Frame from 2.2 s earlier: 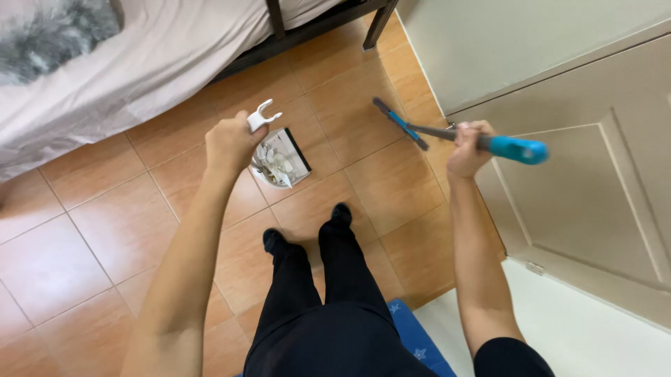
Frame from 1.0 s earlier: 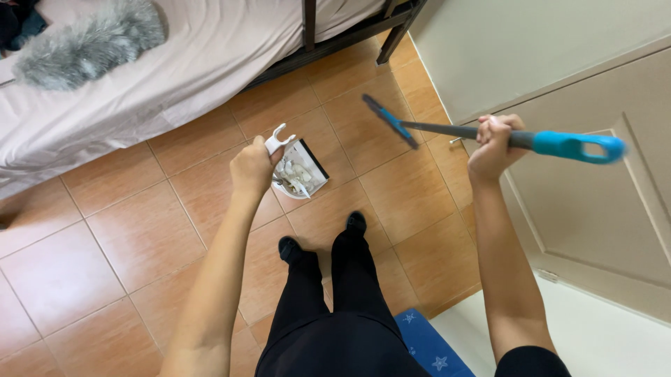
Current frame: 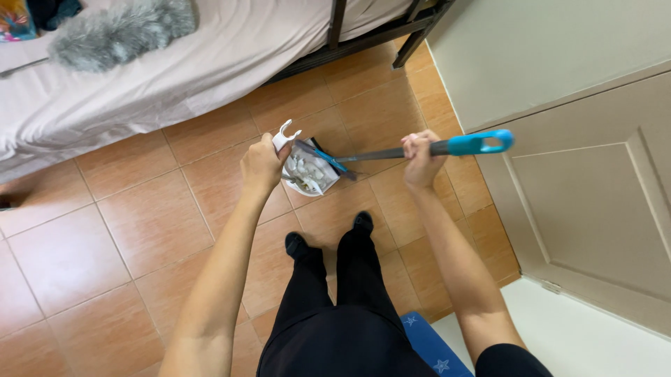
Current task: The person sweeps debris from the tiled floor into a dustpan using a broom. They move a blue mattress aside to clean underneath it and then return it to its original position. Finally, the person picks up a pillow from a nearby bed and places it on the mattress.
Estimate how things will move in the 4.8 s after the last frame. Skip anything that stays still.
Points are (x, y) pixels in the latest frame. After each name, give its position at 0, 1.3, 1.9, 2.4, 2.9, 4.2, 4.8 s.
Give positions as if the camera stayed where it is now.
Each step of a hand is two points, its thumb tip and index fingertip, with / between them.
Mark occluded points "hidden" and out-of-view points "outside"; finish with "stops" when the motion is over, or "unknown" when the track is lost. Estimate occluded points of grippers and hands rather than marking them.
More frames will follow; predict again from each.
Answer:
broom with teal grip: (386, 154) (389, 85) (410, 90) (329, 105) (289, 160) (178, 197) (223, 161)
white long-handled dustpan: (308, 171) (330, 123) (307, 137) (239, 182) (197, 212) (143, 244) (147, 239)
left hand: (292, 144)/(272, 149) (308, 109)/(298, 132) (281, 133)/(269, 147) (179, 182)/(174, 198) (143, 206)/(139, 219) (100, 232)/(97, 248) (100, 224)/(96, 238)
right hand: (416, 135)/(418, 147) (398, 91)/(401, 96) (453, 74)/(457, 87) (342, 94)/(344, 102) (336, 124)/(341, 143) (183, 179)/(195, 190) (248, 125)/(257, 140)

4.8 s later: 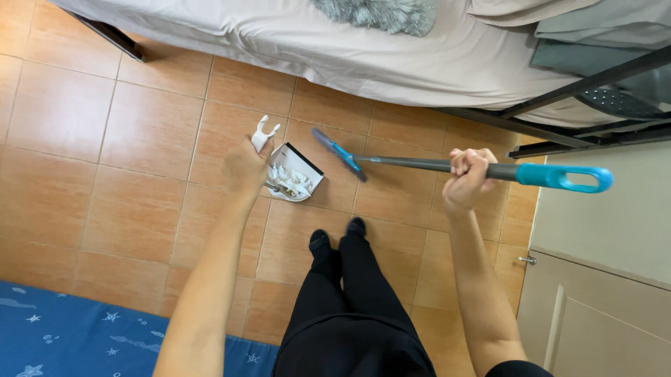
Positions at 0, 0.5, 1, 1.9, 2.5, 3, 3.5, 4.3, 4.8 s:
broom with teal grip: (425, 163) (488, 130) (325, 138) (371, 192) (313, 220) (347, 237) (191, 189) (190, 308) (257, 372)
white long-handled dustpan: (292, 175) (296, 166) (232, 155) (200, 170) (230, 202) (191, 200) (89, 173) (99, 203) (116, 254)
left hand: (273, 140)/(256, 147) (280, 138)/(262, 143) (194, 125)/(180, 134) (188, 135)/(172, 138) (229, 172)/(210, 171) (156, 154)/(139, 151) (86, 137)/(71, 134) (94, 179)/(73, 168) (107, 233)/(87, 218)
right hand: (474, 152)/(473, 168) (533, 112)/(530, 130) (343, 136)/(342, 145) (399, 191)/(394, 205) (351, 216)/(348, 231) (395, 243)/(385, 260) (212, 180)/(208, 193) (228, 351)/(216, 363) outside

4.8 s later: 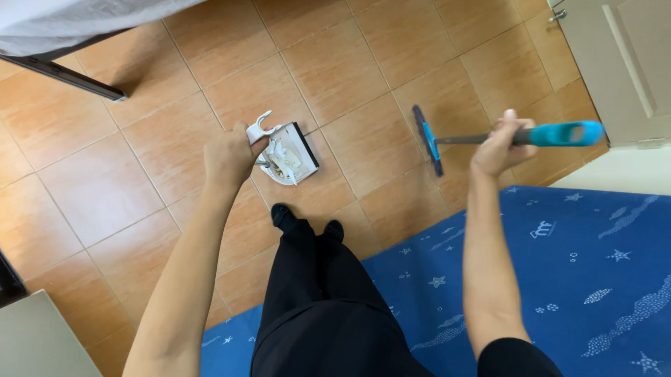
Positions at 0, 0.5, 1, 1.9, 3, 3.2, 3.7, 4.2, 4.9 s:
broom with teal grip: (472, 139) (342, 168) (300, 153) (163, 174) (46, 232) (33, 225) outside outside outside
white long-handled dustpan: (287, 155) (253, 188) (135, 206) (69, 232) outside outside outside outside outside
left hand: (269, 140)/(245, 139) (240, 165)/(218, 162) (89, 187)/(70, 197) (41, 199)/(19, 208) outside outside outside outside outside
right hand: (513, 110)/(510, 130) (380, 144)/(377, 158) (355, 131)/(353, 152) (200, 136)/(200, 156) (39, 186)/(51, 199) (30, 174)/(36, 184) outside outside outside

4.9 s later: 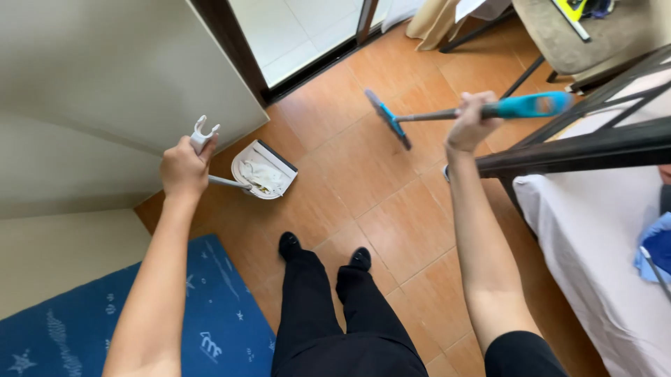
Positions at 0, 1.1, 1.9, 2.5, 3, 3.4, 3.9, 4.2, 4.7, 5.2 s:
broom with teal grip: (440, 114) (287, 112) (313, 104) (294, 180) (239, 258) (187, 302) (190, 291) (220, 295) (225, 285) (228, 292)
white long-handled dustpan: (263, 171) (217, 166) (235, 180) (261, 254) (261, 311) (253, 313) (270, 254) (281, 247) (296, 263) (296, 265)
left hand: (216, 136)/(196, 152) (183, 125)/(169, 142) (195, 168)/(185, 189) (224, 265)/(225, 288) (227, 319)/(234, 337) (221, 327)/(219, 336) (222, 254)/(227, 264) (240, 252)/(249, 263) (242, 244)/(245, 254) (229, 235)/(247, 266)
right hand: (472, 92)/(472, 107) (325, 104)/(331, 115) (353, 67)/(366, 79) (275, 155)/(281, 157) (206, 193)/(232, 198) (148, 267)/(153, 257) (169, 272)/(167, 268) (193, 285)/(194, 281) (196, 276)/(196, 270) (190, 284)/(196, 272)

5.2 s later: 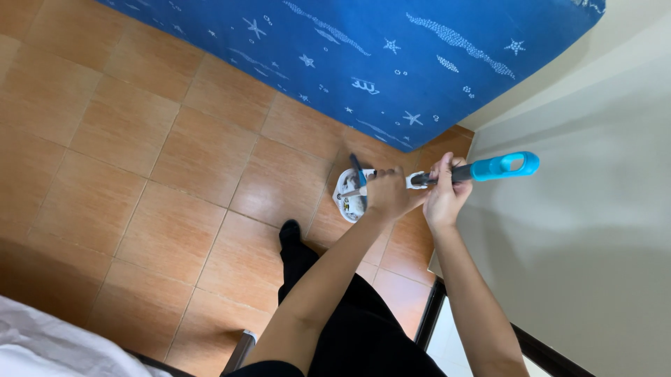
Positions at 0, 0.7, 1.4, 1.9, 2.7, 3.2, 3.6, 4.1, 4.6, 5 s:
broom with teal grip: (423, 179) (416, 181) (334, 175) (205, 204) (70, 273) (55, 295) stops
white long-handled dustpan: (354, 196) (355, 196) (333, 197) (274, 221) (215, 236) (216, 236) (219, 226) stops
blue patterned mattress: (362, 52) (362, 52) (362, 52) (362, 52) (362, 52) (362, 52) (362, 52) (362, 52) (362, 52) outside
left hand: (429, 196)/(398, 179) (424, 187)/(403, 176) (326, 182)/(321, 179) (219, 206)/(212, 202) (87, 258)/(78, 276) (89, 276)/(20, 312) (189, 205)/(120, 232) (274, 119)/(254, 106) (264, 40)/(236, 24) outside
right hand: (446, 159)/(446, 169) (437, 160)/(434, 170) (305, 169)/(317, 173) (168, 208)/(177, 208) (95, 276)/(91, 259) (137, 257)/(133, 248) (236, 186)/(234, 180) (282, 101)/(280, 97) (249, 12)/(249, 9) outside

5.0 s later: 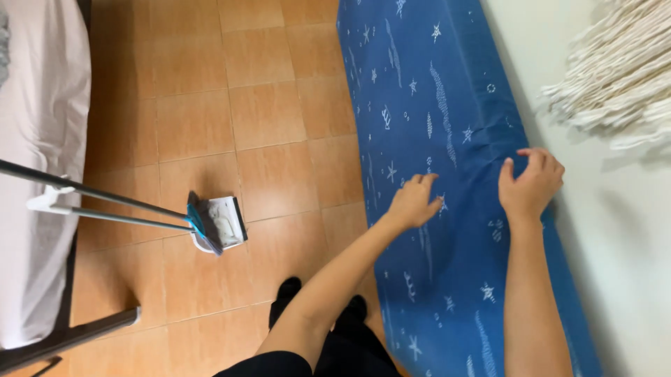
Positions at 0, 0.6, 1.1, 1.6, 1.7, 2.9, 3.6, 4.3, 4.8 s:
blue patterned mattress: (461, 168) (457, 173) (435, 182) (423, 209) (416, 205) (431, 211) (455, 167) (332, 173) (334, 163)
left hand: (440, 200)/(434, 174) (441, 221)/(431, 203) (388, 240)/(384, 225) (404, 306)/(389, 258) (424, 316)/(396, 264) (483, 333)/(416, 273) (523, 297)/(480, 239) (388, 302)/(330, 272) (356, 304)/(304, 270)
right hand: (507, 164)/(518, 159) (484, 189)/(544, 159) (432, 212)/(486, 170) (404, 213)/(450, 177) (396, 215)/(441, 179) (467, 371)/(501, 307) (526, 299)/(496, 292) (378, 308)/(350, 295) (342, 117)/(382, 81)

